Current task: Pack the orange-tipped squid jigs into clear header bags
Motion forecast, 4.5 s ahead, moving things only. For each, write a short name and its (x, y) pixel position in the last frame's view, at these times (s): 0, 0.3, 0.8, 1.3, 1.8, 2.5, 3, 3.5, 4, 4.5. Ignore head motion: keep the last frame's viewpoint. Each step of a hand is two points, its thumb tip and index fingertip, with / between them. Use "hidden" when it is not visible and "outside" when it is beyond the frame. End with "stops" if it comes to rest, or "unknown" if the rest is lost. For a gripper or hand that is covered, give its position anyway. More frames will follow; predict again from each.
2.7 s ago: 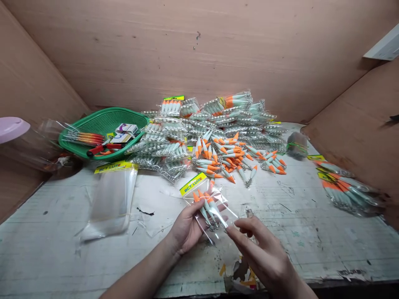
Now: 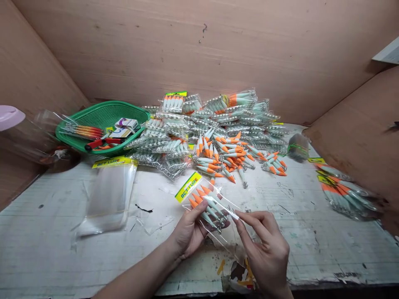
clear bag with yellow header: (202, 208) (202, 206) (202, 207) (201, 204) (204, 206) (208, 210) (212, 213) (210, 212) (210, 211) (212, 214)
orange-tipped squid jig: hidden hidden (241, 174) (272, 227) (224, 211) (225, 212) stops
left hand: (208, 201)/(211, 189) (204, 198)/(209, 187) (202, 195)/(206, 187) (202, 196)/(209, 189) (206, 199)/(211, 189) (209, 202)/(215, 192) (214, 207)/(227, 205) (213, 204)/(226, 203) (211, 203)/(221, 199) (216, 211)/(223, 208)
right hand: (238, 221)/(233, 214) (254, 199)/(251, 195) (245, 188)/(243, 185) (307, 252)/(292, 239) (252, 247)/(234, 235) (254, 253)/(238, 242) (248, 243)/(243, 247) (246, 236)/(242, 232) (246, 243)/(238, 237) (249, 240)/(245, 231)

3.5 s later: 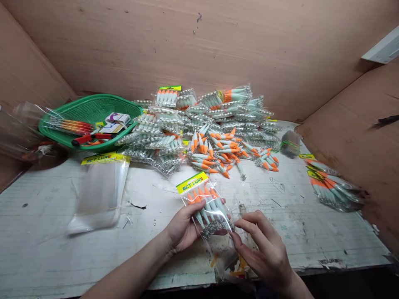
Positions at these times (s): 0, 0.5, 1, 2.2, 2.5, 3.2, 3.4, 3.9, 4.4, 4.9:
left hand: (207, 200)/(220, 198) (205, 199)/(215, 194) (209, 206)/(217, 203) (202, 229)/(199, 196) (212, 229)/(218, 205) (207, 229)/(219, 204) (206, 230)/(220, 206) (212, 228)/(220, 208) (192, 251)/(195, 226) (196, 244)/(190, 221)
right hand: (238, 230)/(234, 225) (239, 236)/(230, 231) (241, 233)/(237, 225) (228, 236)/(225, 234) (227, 238)/(223, 239) (225, 234)/(220, 232) (225, 235)/(218, 236) (227, 238)/(220, 243) (227, 250)/(224, 249) (206, 261)/(205, 271)

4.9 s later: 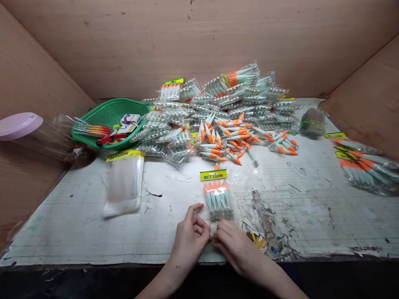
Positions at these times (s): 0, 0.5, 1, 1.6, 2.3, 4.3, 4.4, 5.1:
clear bag with yellow header: (216, 198) (216, 197) (216, 197) (217, 198) (217, 198) (368, 157) (397, 149) hidden
clear bag with yellow header: (123, 183) (123, 183) (123, 183) (123, 183) (123, 183) (123, 183) (123, 183) (164, 182)
left hand: (209, 227)/(203, 207) (210, 227)/(203, 208) (209, 228)/(204, 207) (210, 228)/(203, 206) (197, 230)/(206, 212) unknown
right hand: (219, 241)/(219, 250) (225, 244)/(223, 242) (216, 241)/(214, 246) (220, 240)/(217, 248) (314, 217)/(327, 231) (385, 168)/(388, 168) outside (291, 183)/(287, 176)

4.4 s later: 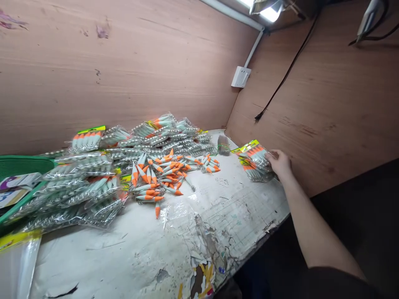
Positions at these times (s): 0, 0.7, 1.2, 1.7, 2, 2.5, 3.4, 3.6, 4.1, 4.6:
clear bag with yellow header: (16, 266) (85, 249) (132, 238) (92, 227) (97, 227) (123, 225) (124, 229) (125, 230) (123, 232) (134, 237)
orange-tipped squid jig: hidden hidden hidden hidden hidden hidden (177, 203) (176, 209) (177, 228) (147, 255)
orange-tipped squid jig: hidden hidden hidden hidden hidden hidden hidden (169, 217) (160, 243) hidden
right hand: (263, 154)/(264, 152) (210, 202)/(208, 196) (144, 263)/(152, 268) (155, 196)/(156, 196) (160, 195)/(160, 196) (172, 207)/(166, 205) (184, 204)/(187, 200) (185, 218)/(186, 213) (187, 255)/(184, 247) (162, 276)/(152, 276)

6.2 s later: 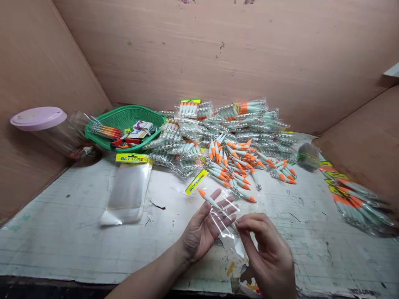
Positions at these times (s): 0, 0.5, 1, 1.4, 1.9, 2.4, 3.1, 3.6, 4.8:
clear bag with yellow header: (212, 204) (197, 201) (204, 200) (209, 203) (202, 203) (203, 203) stops
orange-tipped squid jig: (211, 202) (189, 198) (199, 201) (206, 206) (198, 202) (198, 206) (199, 207) (204, 210) (199, 209)
orange-tipped squid jig: hidden (228, 219) (236, 241) (213, 206) (202, 199) (202, 203) (204, 205) (209, 208) (202, 206)
orange-tipped squid jig: (245, 195) (245, 195) (245, 195) (245, 195) (245, 195) (253, 201) (257, 202) (221, 213) (207, 201)
left hand: (211, 201)/(222, 192) (189, 187)/(200, 179) (200, 190)/(209, 186) (207, 197)/(217, 192) (201, 194)/(204, 183) (201, 194)/(205, 186) (202, 193)/(206, 186) (207, 196)/(212, 190) (205, 195)/(208, 188)
right hand: (240, 228)/(235, 230) (243, 234)/(231, 227) (265, 287)/(253, 273) (235, 235)/(224, 221) (254, 199)/(250, 194) (260, 203)/(254, 201) (274, 217)/(268, 211) (238, 236)/(229, 225) (247, 208)/(243, 204)

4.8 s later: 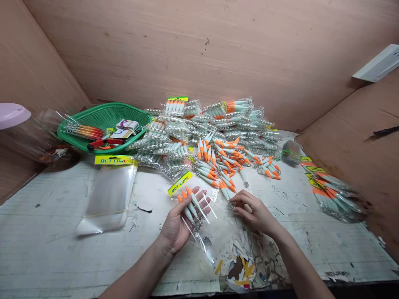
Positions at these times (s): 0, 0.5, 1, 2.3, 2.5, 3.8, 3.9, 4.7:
clear bag with yellow header: (193, 206) (194, 206) (201, 208) (206, 213) (207, 213) (207, 215) stops
orange-tipped squid jig: (186, 210) (187, 210) (196, 216) hidden hidden hidden hidden hidden
orange-tipped squid jig: (191, 207) (192, 206) (201, 212) hidden hidden hidden hidden hidden
orange-tipped squid jig: (195, 201) (196, 201) (204, 206) hidden hidden hidden hidden hidden
pair of orange-tipped squid jigs: (226, 192) (242, 196) hidden (219, 216) (219, 214) (213, 217) stops
left hand: (193, 196)/(196, 188) (193, 196)/(198, 190) (200, 200)/(208, 197) (206, 207)/(215, 203) (209, 209)/(217, 205) (208, 214)/(198, 199) (200, 230)/(185, 207) (198, 249)/(188, 226)
right hand: (235, 206)/(231, 202) (256, 202)/(253, 200) unknown

